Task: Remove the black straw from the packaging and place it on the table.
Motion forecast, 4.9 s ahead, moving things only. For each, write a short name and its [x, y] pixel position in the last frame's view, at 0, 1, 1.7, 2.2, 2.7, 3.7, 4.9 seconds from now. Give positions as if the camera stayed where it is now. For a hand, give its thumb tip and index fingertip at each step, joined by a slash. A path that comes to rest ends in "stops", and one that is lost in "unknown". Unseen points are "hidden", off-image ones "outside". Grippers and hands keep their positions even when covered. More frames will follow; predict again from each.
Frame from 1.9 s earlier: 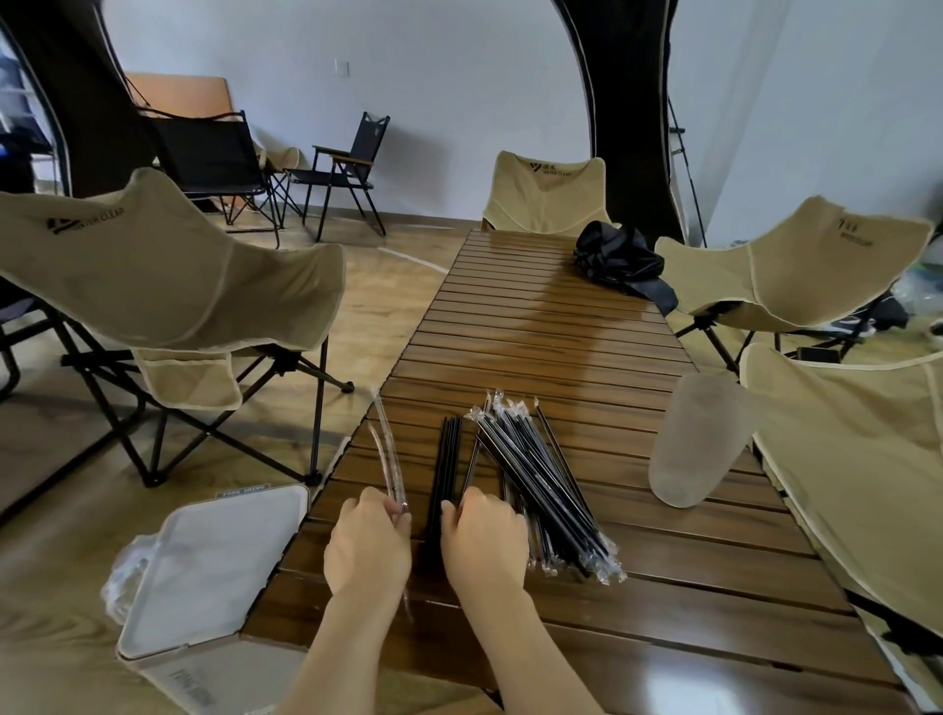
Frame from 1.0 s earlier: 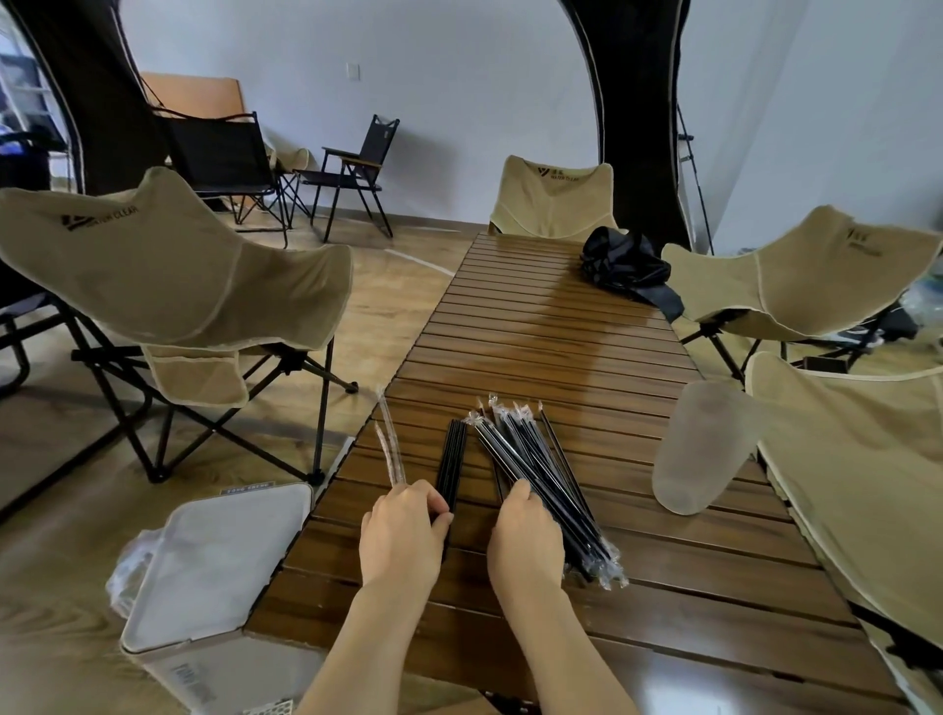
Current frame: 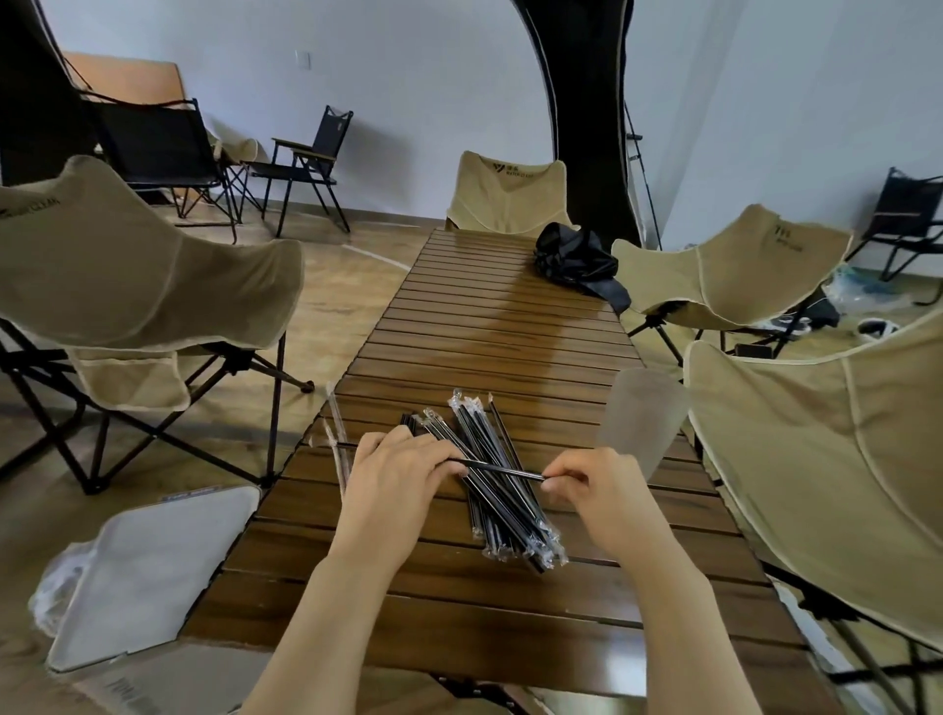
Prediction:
black straw: [469, 463] [493, 468] [509, 449] [492, 480] [471, 482] [402, 465] [524, 460]
clear plastic straw wrapper: [464, 461] [481, 468] [502, 449] [482, 481] [456, 482] [385, 469] [384, 465]
left hand: [461, 456]/[467, 459] [440, 455]/[448, 474] [519, 447]/[514, 458] [481, 470]/[491, 482] [463, 475]/[465, 488] [397, 470]/[413, 480] [292, 480]/[315, 490]
right hand: [544, 475]/[536, 484] [561, 471]/[553, 486] [507, 478]/[497, 488] [511, 472]/[495, 461] [520, 477]/[509, 479] [546, 455]/[538, 466] [634, 454]/[627, 451]

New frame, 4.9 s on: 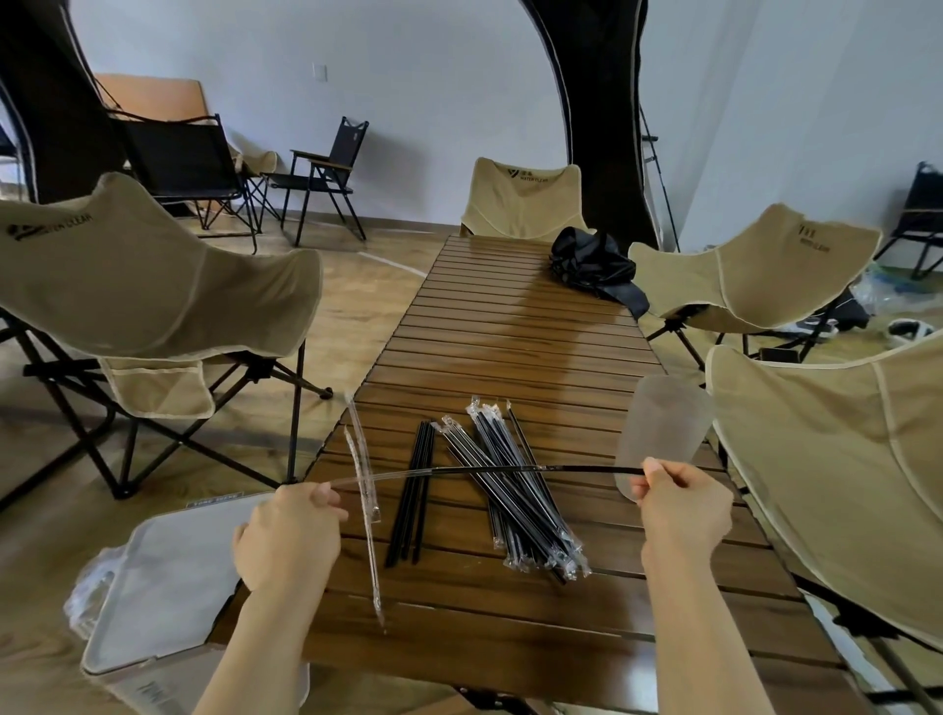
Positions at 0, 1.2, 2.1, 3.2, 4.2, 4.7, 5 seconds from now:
black straw: [545, 469] [508, 455] [500, 451] [443, 473] [436, 497] [427, 489] [427, 489]
clear plastic straw wrapper: [405, 473] [369, 524] [374, 508] [393, 482] [384, 492] [362, 489] [364, 497]
left hand: [315, 488]/[337, 498] [419, 457]/[432, 496] [372, 473]/[377, 508] [401, 492]/[408, 471] [392, 487]/[384, 477] [363, 485]/[356, 460] [364, 506]/[363, 474]
right hand: [659, 462]/[651, 460] [597, 455]/[598, 456] [519, 485]/[519, 488] [455, 513]/[455, 501] [443, 525]/[445, 532] [426, 515]/[438, 530] [443, 508]/[455, 501]

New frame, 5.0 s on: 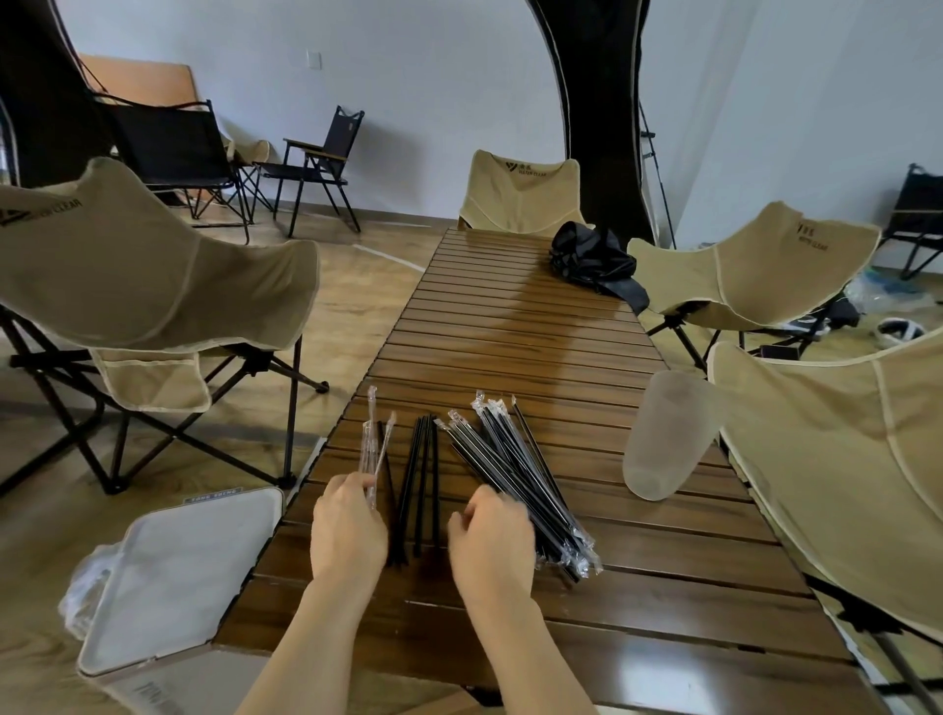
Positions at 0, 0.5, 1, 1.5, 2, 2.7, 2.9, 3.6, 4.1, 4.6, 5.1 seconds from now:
black straw: hidden [491, 492] [491, 491] [475, 489] [437, 479] hidden hidden hidden hidden hidden hidden
black straw: hidden hidden hidden hidden hidden hidden [492, 486] [449, 454] [455, 444] [455, 441] [451, 437]
clear plastic straw wrapper: hidden hidden hidden hidden hidden hidden [492, 486] [446, 451] [447, 439] [447, 436] [444, 432]
left hand: [371, 503]/[370, 471] [416, 503]/[400, 475] [392, 491]/[372, 471] [404, 489]/[399, 472] [463, 546]/[443, 471] [473, 530]/[466, 482] [460, 529]/[447, 478] [419, 419]/[425, 419] [412, 410]/[439, 411] [426, 412]/[454, 414] [387, 389]/[417, 389]
right hand: [453, 506]/[464, 499] [509, 516]/[516, 495] [505, 503]/[516, 497] [485, 500]/[482, 483] [485, 498]/[485, 466] [474, 515]/[491, 482] [500, 510]/[503, 489] [486, 481]/[481, 491] [525, 485]/[515, 490] [515, 470]/[508, 471] [519, 466]/[505, 466]

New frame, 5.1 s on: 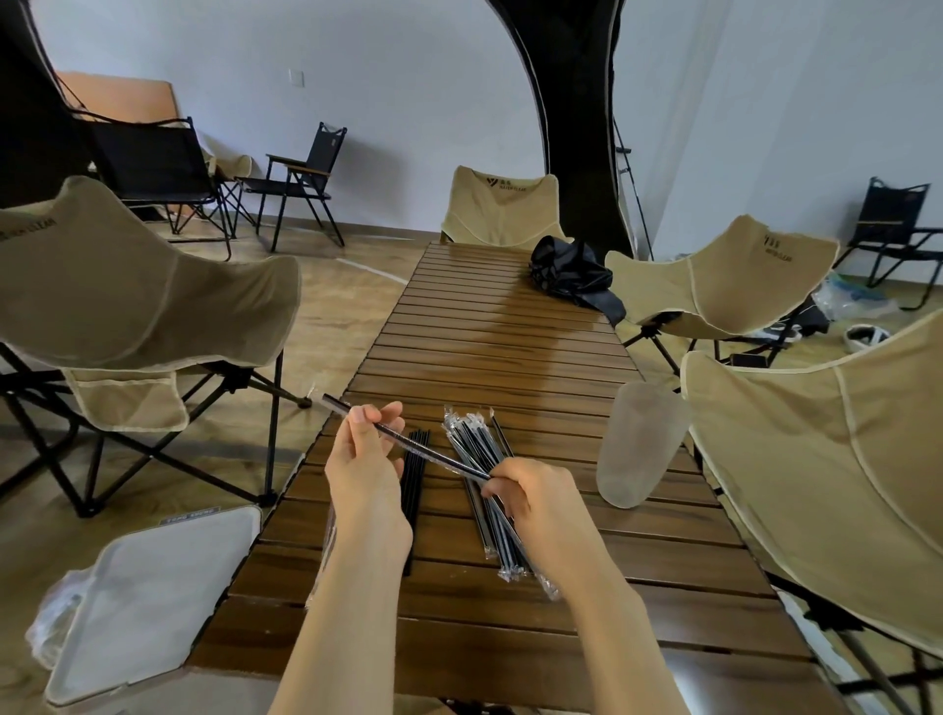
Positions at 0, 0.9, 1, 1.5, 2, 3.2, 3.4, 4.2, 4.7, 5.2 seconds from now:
black straw: [423, 451] [411, 444] [411, 447] [416, 447] [416, 456] [402, 447] [404, 457] [444, 469] [484, 483] [535, 440]
clear plastic straw wrapper: [415, 447] [403, 442] [404, 443] [408, 443] [407, 452] [394, 445] [381, 448] [334, 460] [293, 538] [315, 502]
left hand: [359, 407]/[388, 406] [368, 417]/[391, 410] [375, 419]/[400, 413] [391, 425]/[419, 422] [384, 432]/[404, 425] [373, 425]/[389, 413] [344, 416]/[356, 405] [279, 449]/[149, 411] [397, 505]/[412, 489] [325, 477]/[314, 465]
right hand: [490, 478]/[477, 478] [493, 478]/[491, 493] [489, 481]/[486, 497] [479, 481]/[478, 499] [467, 491]/[465, 467] [481, 491]/[472, 499] [489, 498]/[478, 502] [537, 478]/[520, 481] [568, 464]/[549, 466] [569, 473]/[565, 474]

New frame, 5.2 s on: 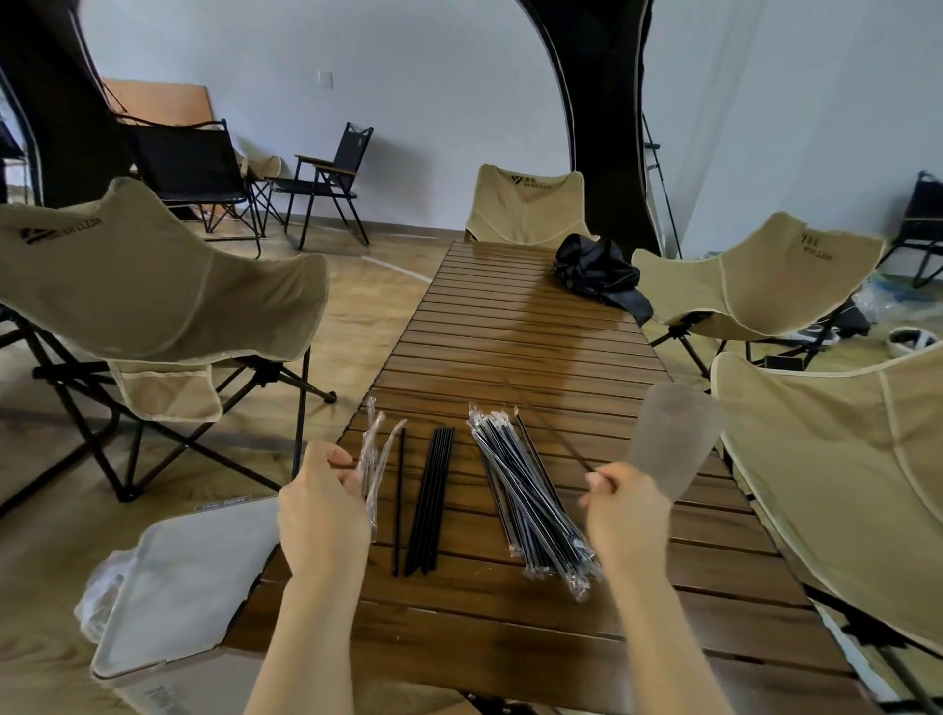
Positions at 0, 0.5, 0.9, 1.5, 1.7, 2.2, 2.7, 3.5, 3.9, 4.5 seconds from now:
black straw: [563, 439] [443, 498] hidden hidden hidden hidden hidden hidden hidden hidden
clear plastic straw wrapper: [346, 494] [361, 504] [359, 497] [341, 544] [334, 556] stops
black straw: hidden hidden hidden hidden [489, 489] [491, 476] [455, 489] [431, 493] [434, 489] [433, 498]
clear plastic straw wrapper: hidden hidden hidden hidden [489, 489] [491, 476] [455, 489] [423, 493] stops
left hand: [355, 470]/[345, 458] [384, 523]/[376, 468] [408, 519]/[402, 479] [407, 514]/[394, 469] [411, 509]/[401, 463] [439, 502]/[427, 468] [442, 502]/[456, 470] [470, 484]/[478, 486] [483, 487]/[489, 506] [496, 497]/[495, 507]
right hand: [598, 474]/[593, 475] [440, 513]/[453, 515] [498, 513]/[512, 491] [509, 528]/[513, 515] [505, 529]/[512, 521] [508, 510]/[517, 515] [471, 512]/[486, 500] [530, 489]/[525, 495] [512, 493]/[500, 499] [511, 507]/[500, 501]

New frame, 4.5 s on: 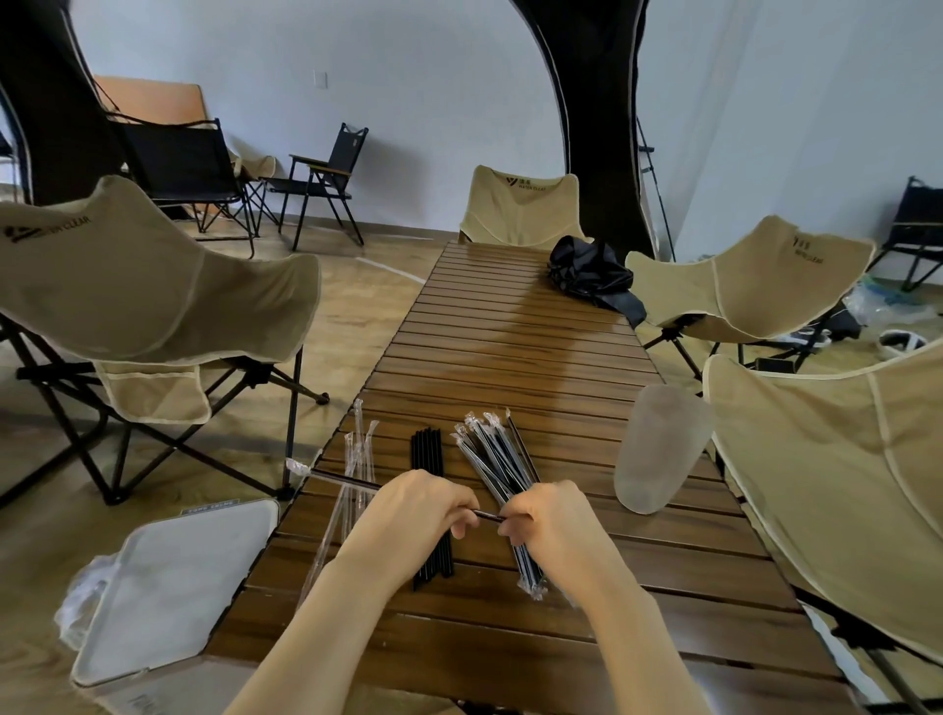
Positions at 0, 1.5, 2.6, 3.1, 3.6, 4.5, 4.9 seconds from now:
black straw: [420, 501] [422, 493] [504, 457] [490, 476] [441, 501] hidden hidden
clear plastic straw wrapper: [410, 498] [402, 493] [319, 463] [333, 509] [352, 527] [355, 548] [355, 548]
black straw: hidden hidden hidden hidden hidden [480, 497] [504, 494]
left hand: [484, 500]/[483, 510] [473, 487]/[482, 504] [314, 459]/[326, 458] [343, 473]/[344, 465] [370, 534]/[365, 450] [440, 513]/[457, 486] [509, 551]/[524, 506]
right hand: [499, 510]/[489, 504] [508, 498]/[507, 497] [597, 462]/[573, 452] [505, 489]/[506, 497] [454, 520]/[470, 521] [540, 526]/[550, 531] [545, 526]/[563, 509]

